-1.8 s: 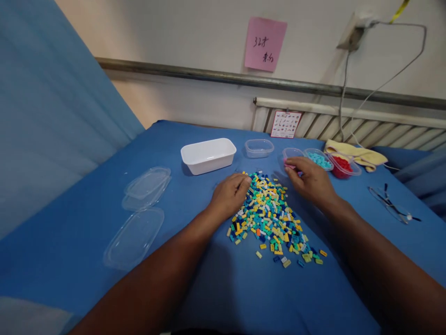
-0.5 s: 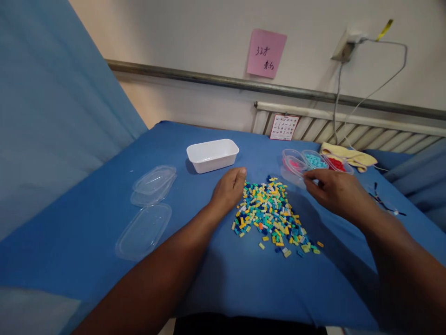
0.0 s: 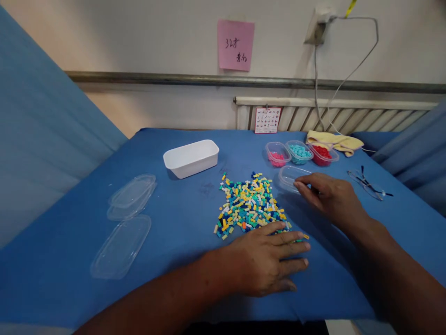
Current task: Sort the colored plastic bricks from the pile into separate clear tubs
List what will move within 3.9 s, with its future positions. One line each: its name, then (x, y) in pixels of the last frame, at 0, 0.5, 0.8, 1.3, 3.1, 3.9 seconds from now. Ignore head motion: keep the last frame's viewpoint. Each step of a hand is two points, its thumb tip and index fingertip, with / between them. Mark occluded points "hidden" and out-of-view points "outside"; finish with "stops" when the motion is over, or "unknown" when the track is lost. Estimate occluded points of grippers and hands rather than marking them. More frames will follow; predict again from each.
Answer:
left hand: (298, 292)/(308, 266) (256, 216)/(264, 206) (242, 193)/(244, 184) (239, 190)/(240, 180) (259, 214)/(254, 192) (240, 192)/(232, 175)
right hand: (297, 188)/(294, 186) (290, 234)/(285, 229) (276, 213)/(270, 204) (243, 201)/(238, 200) unknown

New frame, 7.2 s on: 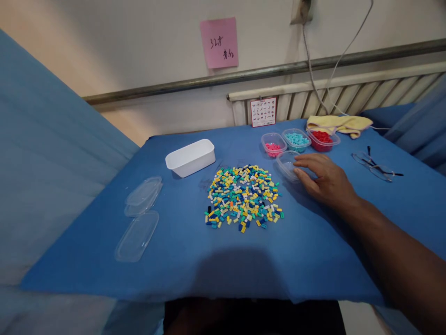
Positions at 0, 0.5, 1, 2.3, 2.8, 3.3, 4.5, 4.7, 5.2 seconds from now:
right hand: (296, 172)/(292, 166) (275, 185)/(266, 183) (300, 165)/(296, 154) (269, 189)/(264, 188) (263, 187)/(258, 191) (263, 186)/(259, 188) (300, 154)/(297, 150) (296, 157)/(294, 154) (292, 172)/(298, 152)

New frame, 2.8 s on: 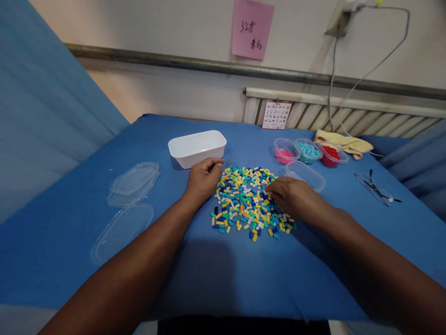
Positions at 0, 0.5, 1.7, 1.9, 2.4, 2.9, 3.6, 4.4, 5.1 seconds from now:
clear plastic tub: (305, 176) (305, 176) (305, 176) (305, 176) (311, 173) (317, 172) stops
small cream brick: hidden hidden hidden hidden hidden hidden hidden (268, 173) (282, 178)
right hand: (275, 193)/(268, 196) (277, 192)/(270, 193) (319, 165)/(314, 161) (314, 168)/(311, 164) (306, 181)/(311, 163) (254, 204)/(250, 183) (275, 179)/(267, 170) (274, 181)/(264, 176) (281, 179)/(281, 171)

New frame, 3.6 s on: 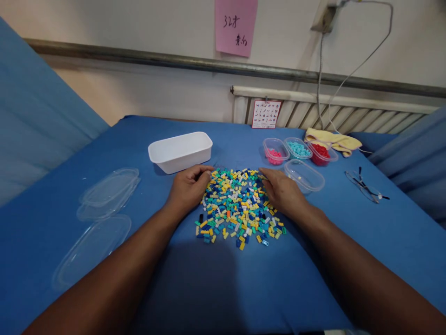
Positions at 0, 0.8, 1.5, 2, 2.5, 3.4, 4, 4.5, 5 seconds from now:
small cream brick: hidden (257, 176) (270, 183) (311, 160) (309, 162) hidden hidden hidden hidden
right hand: (265, 182)/(257, 173) (264, 184)/(253, 180) (269, 184)/(270, 175) (312, 163)/(311, 161) (313, 165)/(308, 160) (281, 212)/(275, 214) (286, 218)/(279, 216) (287, 214)/(279, 213) (313, 174)/(311, 169)

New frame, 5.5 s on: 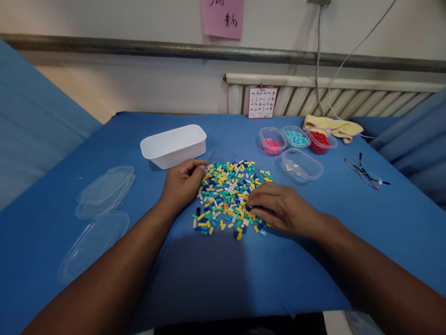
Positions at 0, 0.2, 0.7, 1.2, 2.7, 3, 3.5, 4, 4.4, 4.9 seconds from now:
small cream brick: hidden hidden hidden (240, 209) (248, 204) (248, 203) (297, 155) (302, 153) hidden hidden
left hand: (205, 168)/(209, 165) (205, 168)/(209, 165) (206, 169)/(211, 167) (206, 170)/(212, 167) (244, 207)/(246, 208) (244, 204)/(247, 206) (217, 179)/(219, 179) (203, 168)/(202, 167) (204, 166)/(203, 166) (206, 167)/(206, 168)
right hand: (251, 216)/(244, 210) (244, 235)/(231, 209) (262, 220)/(254, 213) (248, 213)/(239, 209) (253, 209)/(249, 207) (250, 210)/(247, 206) (299, 161)/(298, 155) (305, 156)/(304, 151) (299, 161)/(292, 154) (273, 179)/(265, 174)

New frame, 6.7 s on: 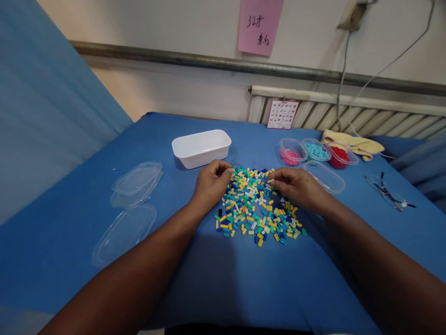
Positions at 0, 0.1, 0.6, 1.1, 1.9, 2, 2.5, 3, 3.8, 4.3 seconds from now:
small cream brick: (271, 181) (279, 182) (333, 165) hidden hidden hidden hidden hidden hidden hidden
left hand: (230, 170)/(231, 171) (230, 170)/(231, 170) (230, 169)/(228, 170) (230, 169)/(228, 170) (269, 187)/(273, 180) (270, 188)/(274, 184) (254, 169)/(256, 172) (252, 163)/(252, 165) (262, 174)/(261, 174) (269, 172)/(266, 174)
right hand: (270, 182)/(267, 182) (276, 184)/(274, 183) (332, 168)/(331, 162) (335, 167)/(331, 161) (281, 201)/(273, 185) (281, 200)/(273, 183) (281, 200)/(274, 194) (281, 200)/(274, 197) (279, 201)/(275, 198) (284, 195)/(280, 187)

